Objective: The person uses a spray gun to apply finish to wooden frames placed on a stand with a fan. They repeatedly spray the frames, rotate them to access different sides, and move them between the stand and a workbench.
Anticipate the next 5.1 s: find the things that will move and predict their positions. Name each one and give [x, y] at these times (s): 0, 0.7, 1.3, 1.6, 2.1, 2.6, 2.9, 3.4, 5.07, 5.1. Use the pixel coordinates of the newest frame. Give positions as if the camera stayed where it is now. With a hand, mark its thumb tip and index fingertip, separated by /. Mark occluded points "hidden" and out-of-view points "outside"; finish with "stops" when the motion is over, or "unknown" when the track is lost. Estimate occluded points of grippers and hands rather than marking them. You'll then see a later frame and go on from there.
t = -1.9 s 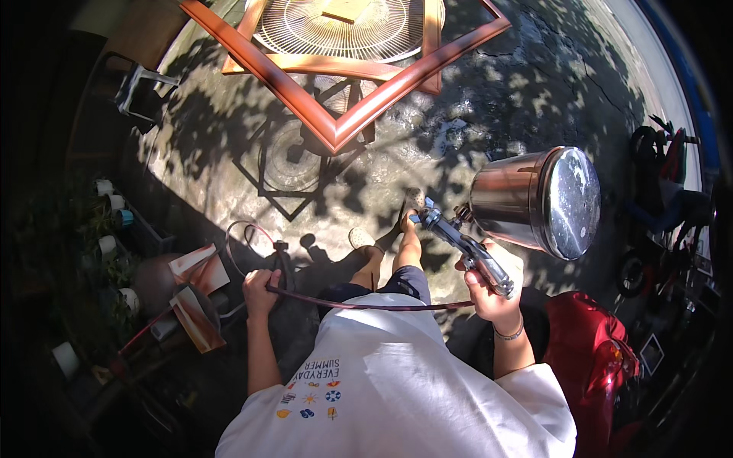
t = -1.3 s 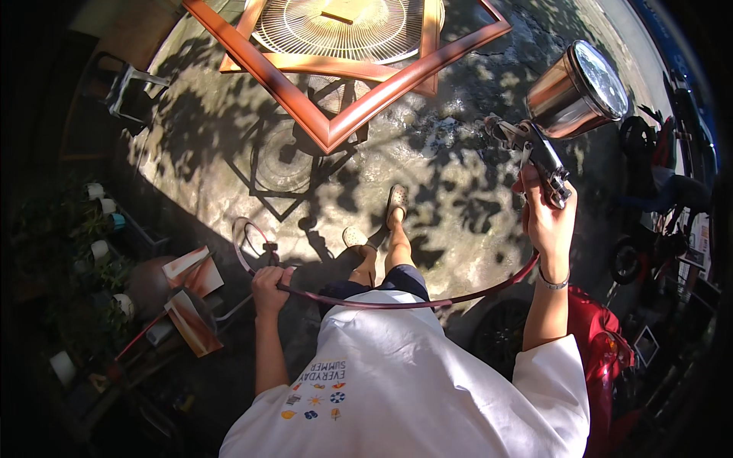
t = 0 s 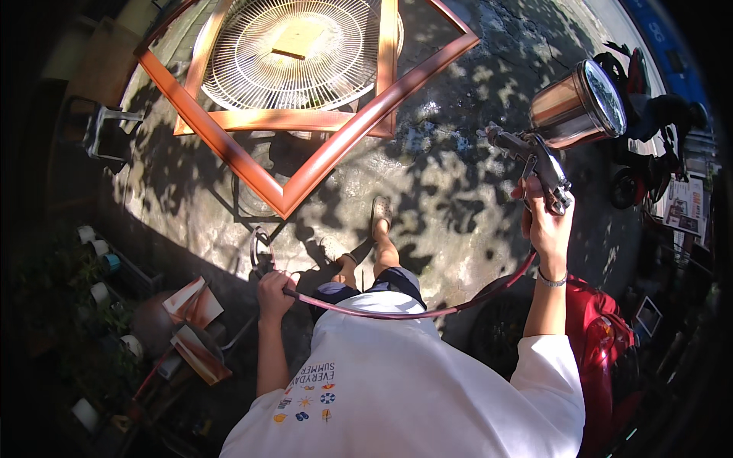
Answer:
metal spray gun with cup: [552, 128] [444, 233] [568, 47] [568, 21] [515, 65] [362, 268] [454, 107] [552, 39] [574, 89] [577, 80]
dark red air hose: [401, 316] [332, 342] [438, 247] [466, 234] [376, 331] [299, 376] [321, 362] [419, 259] [392, 279] [394, 270]
left hand: [294, 279]/[288, 282] [258, 289]/[251, 293] [305, 267]/[298, 270] [329, 253]/[322, 258] [277, 265]/[272, 266] [241, 284]/[234, 289] [245, 283]/[235, 290] [272, 276]/[269, 279] [242, 300]/[223, 306] [246, 305]/[224, 310]
right hand: [531, 178]/[522, 182] [409, 313]/[423, 303] [550, 65]/[546, 78] [556, 41]/[555, 55] [504, 130]/[501, 137] [338, 374]/[366, 372] [437, 189]/[451, 204] [537, 54]/[535, 77] [546, 97]/[535, 116] [551, 89]/[541, 109]

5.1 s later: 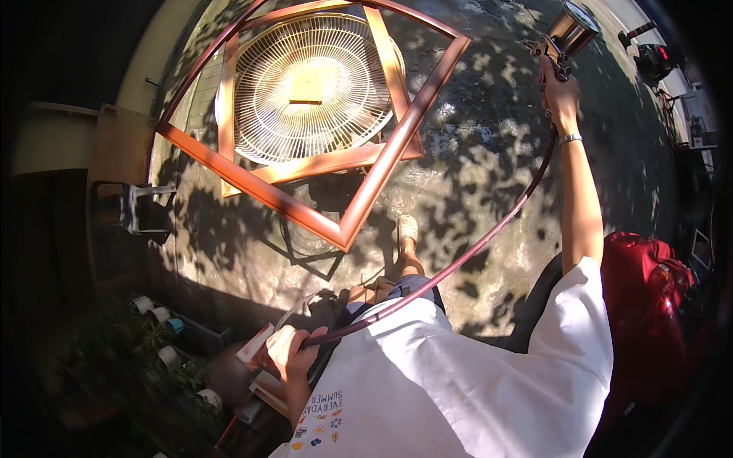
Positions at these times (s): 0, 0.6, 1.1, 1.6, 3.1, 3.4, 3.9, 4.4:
metal spray gun with cup: [562, 41] outside [204, 71] outside [138, 107] outside outside outside
dark red air hose: [456, 266] [219, 254] [145, 282] [150, 210] [114, 266] [121, 223] [173, 139] [146, 172]
left hand: [328, 329]/[308, 338] [162, 286]/[156, 293] [119, 265]/[126, 267] [120, 245]/[119, 253] [121, 230]/[124, 233] [117, 228]/[123, 229] [129, 204]/[127, 207] [124, 214]/[125, 216]
right hand: [544, 59]/[542, 81] outside [206, 114]/[217, 113] [248, 17]/[260, 24] [130, 159]/[143, 155] [190, 25]/[204, 32] outside outside

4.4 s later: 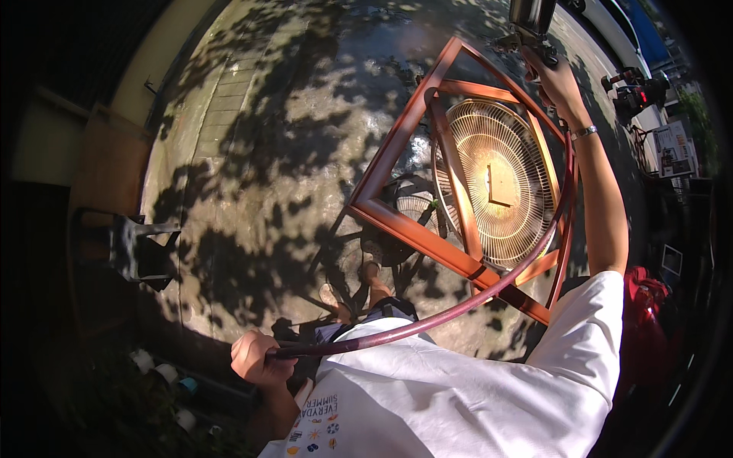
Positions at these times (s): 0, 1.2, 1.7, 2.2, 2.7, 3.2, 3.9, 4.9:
metal spray gun with cup: [528, 25] [551, 64] [646, 151] [636, 351] [633, 322] [638, 303] [644, 299] [641, 269]
dark red air hose: [458, 309] [487, 298] [515, 354] [520, 401] [559, 379] [583, 360] [581, 349] [599, 330]
large reddish-brown wooden frame: [447, 254] [447, 254] [447, 254] [472, 256] [454, 258] [473, 268] [513, 261] [521, 240]
smaller light orange wooden frame: [533, 269] [533, 269] [533, 269] [535, 276] [526, 262] [542, 247] [569, 226] [561, 194]
left hand: [303, 351]/[273, 344] [331, 406]/[299, 393] [307, 381]/[308, 391] [447, 282]/[454, 272] [442, 285]/[442, 274] [477, 296]/[475, 285] [530, 280]/[527, 269] [554, 255]/[546, 248]
right hand: [524, 49]/[534, 74] [537, 79]/[534, 96] [642, 151]/[622, 149] [617, 365]/[616, 353] [615, 338]/[611, 332] [621, 322]/[617, 316] [628, 312]/[625, 307] [630, 288]/[625, 284]

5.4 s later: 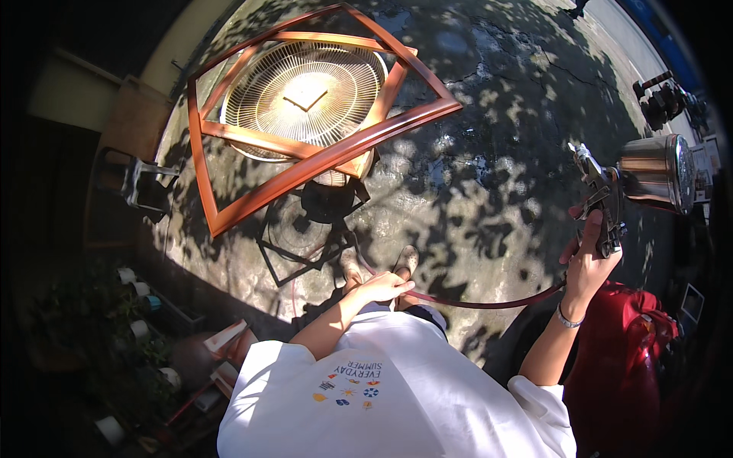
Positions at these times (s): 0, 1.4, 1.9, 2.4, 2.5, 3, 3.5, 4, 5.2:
metal spray gun with cup: [625, 183] [395, 293] [237, 331] [378, 256] [425, 235] [578, 163] [457, 209] [269, 312] [576, 135]
dark red air hose: [470, 305] [261, 358] [203, 353] [237, 348] [253, 343] [321, 295] [259, 343] [203, 336] [308, 286]
left hand: [411, 284]/[395, 296] [186, 273]/[197, 285] [157, 283]/[169, 295] [166, 277]/[177, 289] [172, 273]/[181, 286] [202, 267]/[208, 283] [189, 252]/[198, 270] [162, 248]/[172, 264] [197, 249]/[203, 267]
right hand: [599, 210]/[589, 199] [353, 332]/[361, 330] [219, 366]/[226, 356] [344, 291]/[351, 289] [385, 269]/[392, 265] [539, 175]/[533, 184] [419, 254]/[417, 263] [243, 346]/[253, 350] [538, 159]/[536, 178]

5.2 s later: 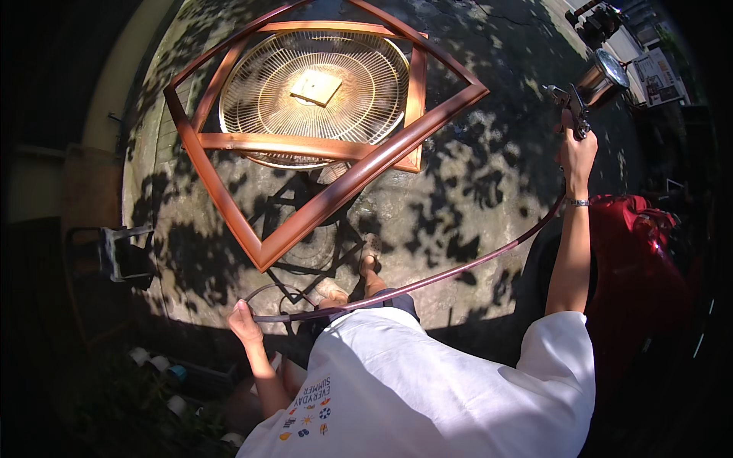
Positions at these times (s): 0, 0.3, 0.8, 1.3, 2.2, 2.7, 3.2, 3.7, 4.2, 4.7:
metal spray gun with cup: [589, 92] [573, 71] [478, 201] [334, 306] [575, 152] [431, 320] [340, 391] outside outside [171, 65]
dark red air hose: [418, 284] [417, 314] [307, 390] [277, 400] [372, 339] [282, 393] [249, 408] [160, 344] [119, 237] [81, 236]
left hand: [238, 301]/[249, 317] [243, 292]/[254, 308] [200, 293]/[215, 309] [179, 296]/[196, 310] [209, 312]/[222, 330] [170, 310]/[186, 323] [162, 325]/[174, 329] [105, 302]/[111, 306] [85, 230]/[90, 234] [74, 195]/[86, 196]
right hand: [565, 114]/[563, 128] [564, 100]/[560, 117] [452, 287]/[455, 291] [323, 380]/[338, 375] [553, 170]/[539, 177] [390, 368]/[398, 367] [307, 423]/[315, 401] [233, 3]/[270, 36] [277, 5]/[288, 27] [154, 114]/[169, 110]

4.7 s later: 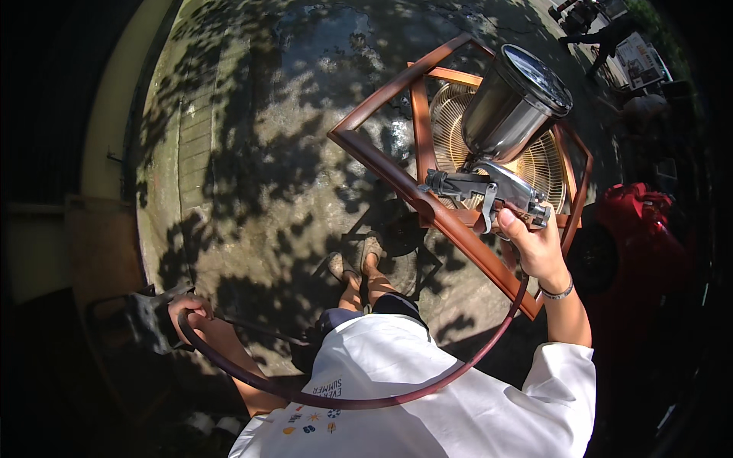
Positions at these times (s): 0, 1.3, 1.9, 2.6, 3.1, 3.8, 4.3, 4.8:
metal spray gun with cup: [498, 140] [538, 22] [482, 95] [515, 25] [552, 59] [574, 299] [583, 359] [607, 335]
dark red air hose: [372, 403] [460, 241] [286, 373] [408, 231] [421, 236] [406, 381] [489, 392] [527, 376]
large reddish-brown wooden frame: [429, 206] [429, 206] [429, 206] [429, 206] [429, 206] [429, 206] [449, 225] [469, 244]
smaller light orange wooden frame: [475, 218] [475, 218] [475, 218] [475, 218] [475, 218] [475, 218] [536, 234] [554, 238]
left hand: [188, 318]/[198, 305] [268, 302]/[251, 309] [155, 277]/[164, 270] [179, 281]/[181, 277] [204, 307]/[196, 301] [336, 233]/[346, 233] [384, 198]/[388, 189] [405, 234]/[414, 227]
right hand: [501, 209]/[493, 198] [530, 38]/[536, 56] [483, 149]/[483, 158] [508, 44]/[512, 64] [538, 68]/[533, 87] [529, 342]/[528, 311] [556, 381]/[552, 366] [589, 355]/[582, 342]

